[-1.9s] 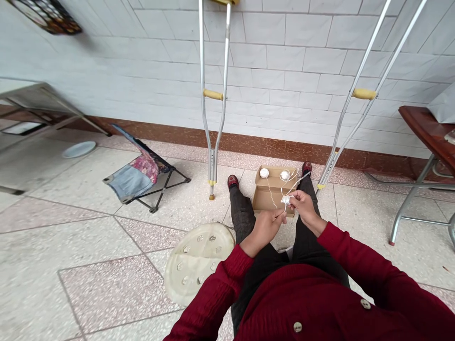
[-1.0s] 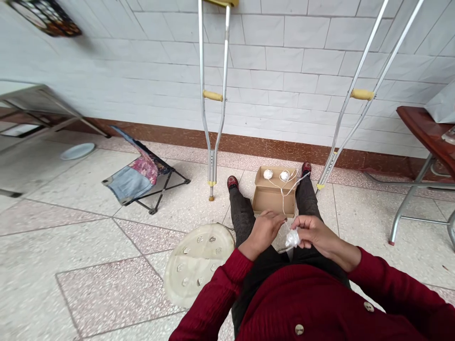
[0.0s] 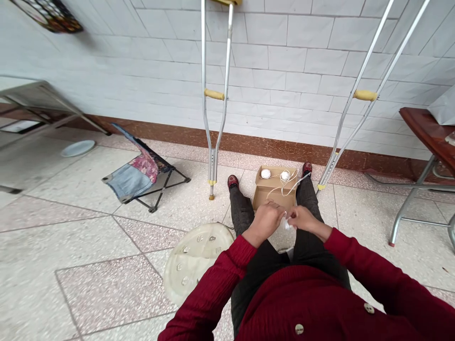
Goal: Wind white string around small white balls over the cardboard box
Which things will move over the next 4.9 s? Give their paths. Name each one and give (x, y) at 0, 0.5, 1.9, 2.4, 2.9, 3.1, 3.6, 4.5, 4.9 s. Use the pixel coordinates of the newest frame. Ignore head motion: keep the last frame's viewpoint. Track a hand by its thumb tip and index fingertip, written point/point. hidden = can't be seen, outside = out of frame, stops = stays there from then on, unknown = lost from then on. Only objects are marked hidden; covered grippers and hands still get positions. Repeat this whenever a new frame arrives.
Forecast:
small white string ball: (287, 223) (285, 205) (286, 198) (284, 217) (286, 191) (288, 215) (284, 197) (284, 218) (284, 222)
left hand: (284, 212)/(282, 216) (280, 211)/(282, 218) (286, 215)/(286, 224) (282, 207)/(282, 214) (287, 216)/(287, 223) (281, 219)/(281, 228) (285, 220)/(283, 227) (280, 223)/(279, 230) (278, 212)/(277, 217)
right hand: (289, 222)/(288, 221) (288, 205)/(285, 201) (289, 197)/(287, 193) (286, 223)/(285, 216) (288, 195)/(290, 192) (288, 220)/(288, 216) (286, 199)/(287, 198) (286, 221)/(283, 218) (285, 221)/(286, 218)

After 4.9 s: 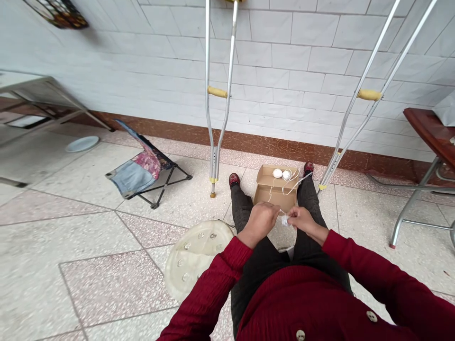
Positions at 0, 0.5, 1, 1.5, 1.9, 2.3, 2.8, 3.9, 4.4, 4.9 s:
small white string ball: (285, 221) (282, 243) (289, 198) (287, 223) (282, 206) (281, 195) (275, 184) hidden hidden (251, 202)
small white string ball: (277, 173) (277, 173) (277, 173) (277, 173) (277, 173) (277, 173) (277, 173) (270, 165) (268, 172) (270, 192)
left hand: (280, 211)/(278, 215) (275, 212)/(276, 217) (287, 226)/(287, 232) (286, 213)/(285, 216) (281, 212)/(282, 221) (281, 202)/(280, 189) (276, 191)/(274, 180) unknown
right hand: (286, 220)/(288, 217) (284, 242)/(286, 235) (292, 201)/(294, 198) (288, 222)/(290, 218) (284, 206)/(285, 203) (282, 195)/(282, 194) (276, 182)/(274, 182) (275, 174)/(275, 169) (270, 178)/(270, 171) (269, 198)/(266, 190)

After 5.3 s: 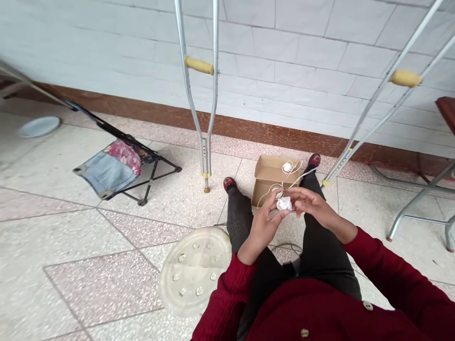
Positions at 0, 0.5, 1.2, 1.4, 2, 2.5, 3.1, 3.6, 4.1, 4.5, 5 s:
small white string ball: (284, 204) (304, 228) (308, 212) (303, 214) (303, 209) (305, 243) (301, 224) (302, 254) (299, 207) (298, 232) (311, 192)
left hand: (289, 211)/(282, 189) (307, 238)/(302, 208) (300, 245)/(302, 257) (298, 243)/(299, 256) (300, 247)/(301, 259) (292, 222)/(290, 227) (299, 237)/(300, 250) (294, 228)/(291, 237) (300, 236)/(300, 249) (292, 229)/(292, 238) (311, 263)/(311, 275)
right hand: (298, 205)/(289, 192) (309, 236)/(302, 221) (311, 212)/(307, 210) (307, 214)/(304, 212) (308, 209)/(304, 205) (303, 244)/(305, 240) (306, 227)/(298, 215) (304, 260)/(301, 244) (298, 209)/(301, 202) (302, 237)/(297, 222) (313, 192)/(314, 187)

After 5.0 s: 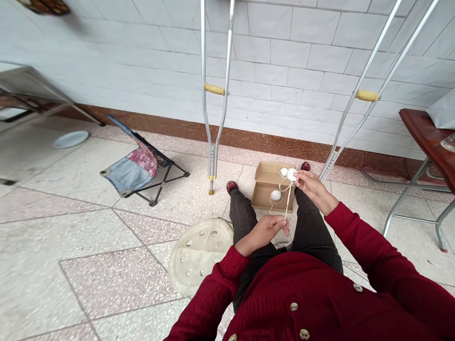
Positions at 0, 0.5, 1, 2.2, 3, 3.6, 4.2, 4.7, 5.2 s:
small white string ball: (292, 175) (284, 173) (287, 167) (299, 144) (289, 163) (288, 172) (290, 188) (286, 177) (285, 219)
left hand: (288, 222)/(291, 235) (274, 188)/(272, 176) (280, 193)/(284, 198) (274, 219)/(273, 227) (290, 185)/(294, 189) (283, 212)/(284, 221) (287, 204)/(286, 213) (283, 193)/(281, 202) (276, 202)/(276, 210)
right hand: (293, 174)/(295, 172) (283, 176)/(285, 169) (288, 167)/(289, 163) (301, 148)/(300, 145) (291, 167)/(289, 162) (288, 175)/(288, 168) (293, 190)/(292, 185) (283, 181)/(288, 177) (287, 216)/(286, 211)

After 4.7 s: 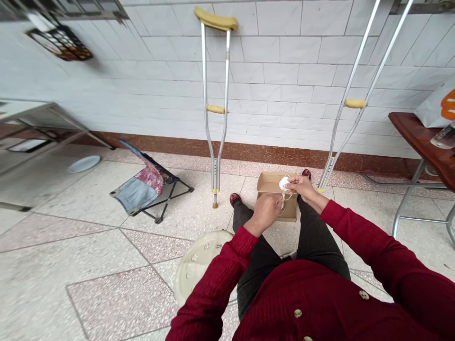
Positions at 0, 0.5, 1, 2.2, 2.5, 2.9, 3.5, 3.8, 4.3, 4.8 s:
small white string ball: (284, 184) (285, 224) (284, 180) (286, 216) (286, 178) (284, 223) (281, 190) (295, 183) (314, 140) (292, 149)
left hand: (282, 199)/(281, 207) (276, 208)/(277, 216) (285, 210)/(287, 219) (280, 194)/(280, 199) (287, 208)/(288, 217) (275, 192)/(277, 196) (282, 209)/(285, 216) (293, 216)/(293, 227) (274, 218)/(273, 230) (277, 170)/(281, 163)
right hand: (282, 187)/(287, 183) (287, 221)/(286, 216) (286, 181)/(288, 176) (287, 216)/(286, 211) (287, 180)/(288, 175) (285, 223)/(284, 218) (284, 194)/(281, 186) (296, 187)/(296, 181) (316, 141)/(318, 137) (291, 153)/(293, 145)

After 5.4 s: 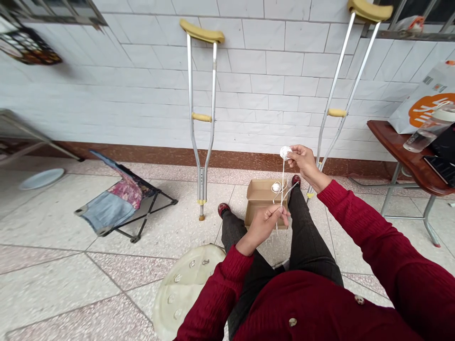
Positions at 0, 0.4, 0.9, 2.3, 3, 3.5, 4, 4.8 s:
small white string ball: (285, 152) (281, 166) (279, 167) (272, 183) (276, 188) (277, 192) (270, 225) (274, 205)
left hand: (282, 208)/(287, 220) (286, 222)/(293, 235) (278, 182)/(279, 181) (272, 210)/(273, 220) (270, 212)/(273, 218) (274, 205)/(276, 212) (266, 205)/(269, 208) (269, 199)/(272, 212)
right hand: (285, 155)/(288, 152) (283, 166)/(284, 163) (278, 168)/(280, 162) (273, 184)/(272, 176) (279, 191)/(279, 187) (278, 195)/(282, 193) (272, 227)/(267, 217) (275, 206)/(272, 196)

